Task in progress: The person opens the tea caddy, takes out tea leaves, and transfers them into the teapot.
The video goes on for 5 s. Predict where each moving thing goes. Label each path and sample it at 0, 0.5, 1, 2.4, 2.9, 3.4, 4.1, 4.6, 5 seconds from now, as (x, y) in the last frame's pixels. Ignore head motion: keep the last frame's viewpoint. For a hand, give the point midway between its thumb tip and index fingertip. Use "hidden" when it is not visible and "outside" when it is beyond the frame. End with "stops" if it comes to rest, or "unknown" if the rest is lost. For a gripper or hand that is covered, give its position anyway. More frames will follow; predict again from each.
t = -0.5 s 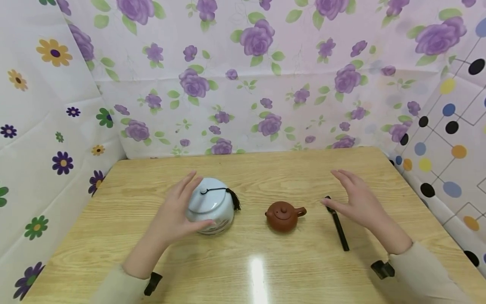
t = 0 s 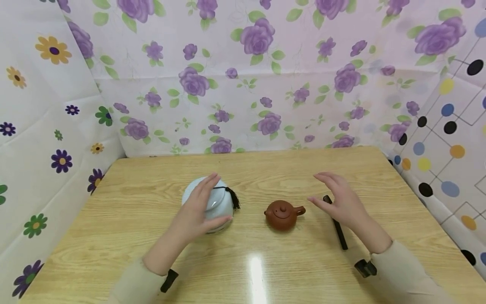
small brown clay teapot lid: (282, 209) (282, 209) (282, 209) (281, 210) (281, 209) (288, 200) (305, 194) (307, 199) (307, 201)
left hand: (224, 196) (241, 200) (255, 204) (273, 206) (275, 209) stops
right hand: (308, 187) (296, 191) (287, 199) (277, 207) (277, 207) (284, 197) (300, 192) (303, 194) (303, 196)

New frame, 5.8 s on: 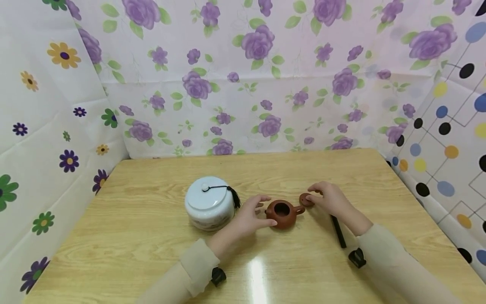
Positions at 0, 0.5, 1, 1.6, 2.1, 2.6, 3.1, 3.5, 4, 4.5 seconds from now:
left hand: (271, 208) (260, 205) (242, 195) (209, 183) (194, 186) (195, 193) (197, 196) stops
right hand: (303, 193) (292, 184) (276, 177) (245, 172) (219, 178) (201, 186) stops

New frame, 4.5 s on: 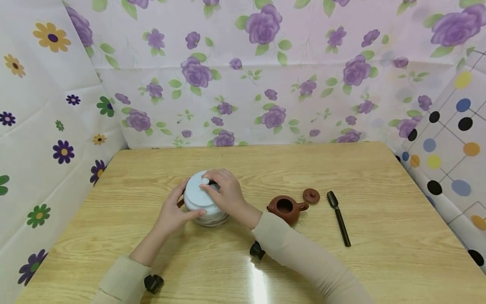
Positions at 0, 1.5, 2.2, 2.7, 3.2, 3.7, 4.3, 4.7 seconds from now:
pale blue tea caddy lid with black tassel: (205, 187) (205, 184) (205, 181) (218, 171) (237, 165) (245, 175) (248, 184) (250, 186)
right hand: (200, 182) (199, 180) (201, 173) (214, 162) (233, 157) (241, 167) (242, 176) (245, 178)

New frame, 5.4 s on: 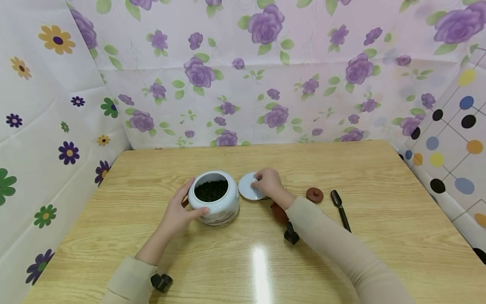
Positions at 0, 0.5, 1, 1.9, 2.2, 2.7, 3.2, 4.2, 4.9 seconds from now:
dark wooden tea scoop: (342, 216) (342, 216) (342, 216) (342, 216) (342, 216) (342, 216) (340, 216) (353, 221) (357, 215)
right hand: (249, 180) (250, 176) (258, 175) (291, 187) (303, 195) (323, 204) (335, 219) (351, 228) (354, 216)

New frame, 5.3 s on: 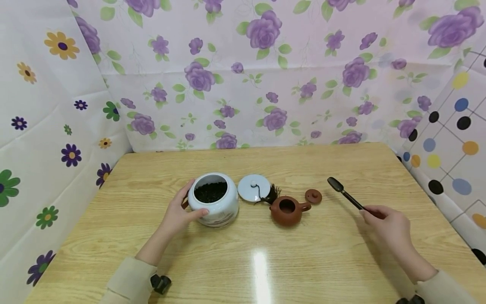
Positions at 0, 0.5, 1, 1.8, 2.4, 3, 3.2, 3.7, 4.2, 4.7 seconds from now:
dark wooden tea scoop: (353, 200) (353, 199) (351, 190) (336, 178) (321, 169) (301, 167) (294, 165) (272, 165) (258, 162) (247, 165)
right hand: (356, 207) (358, 201) (358, 195) (348, 178) (339, 169) (324, 163) (317, 162) (301, 164) (282, 163) (261, 162)

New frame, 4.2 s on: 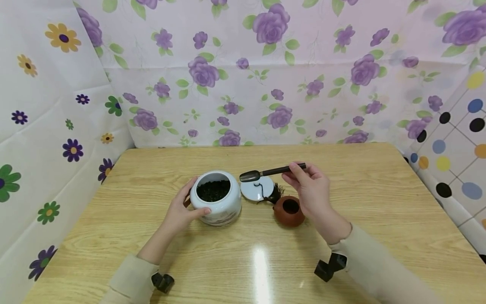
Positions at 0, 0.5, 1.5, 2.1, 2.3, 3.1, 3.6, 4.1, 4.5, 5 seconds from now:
dark wooden tea scoop: (273, 171) (255, 172) (232, 176) (230, 177) (229, 178) (229, 178) (231, 174) stops
right hand: (287, 163) (265, 161) (232, 164) (227, 166) (226, 167) (224, 172) stops

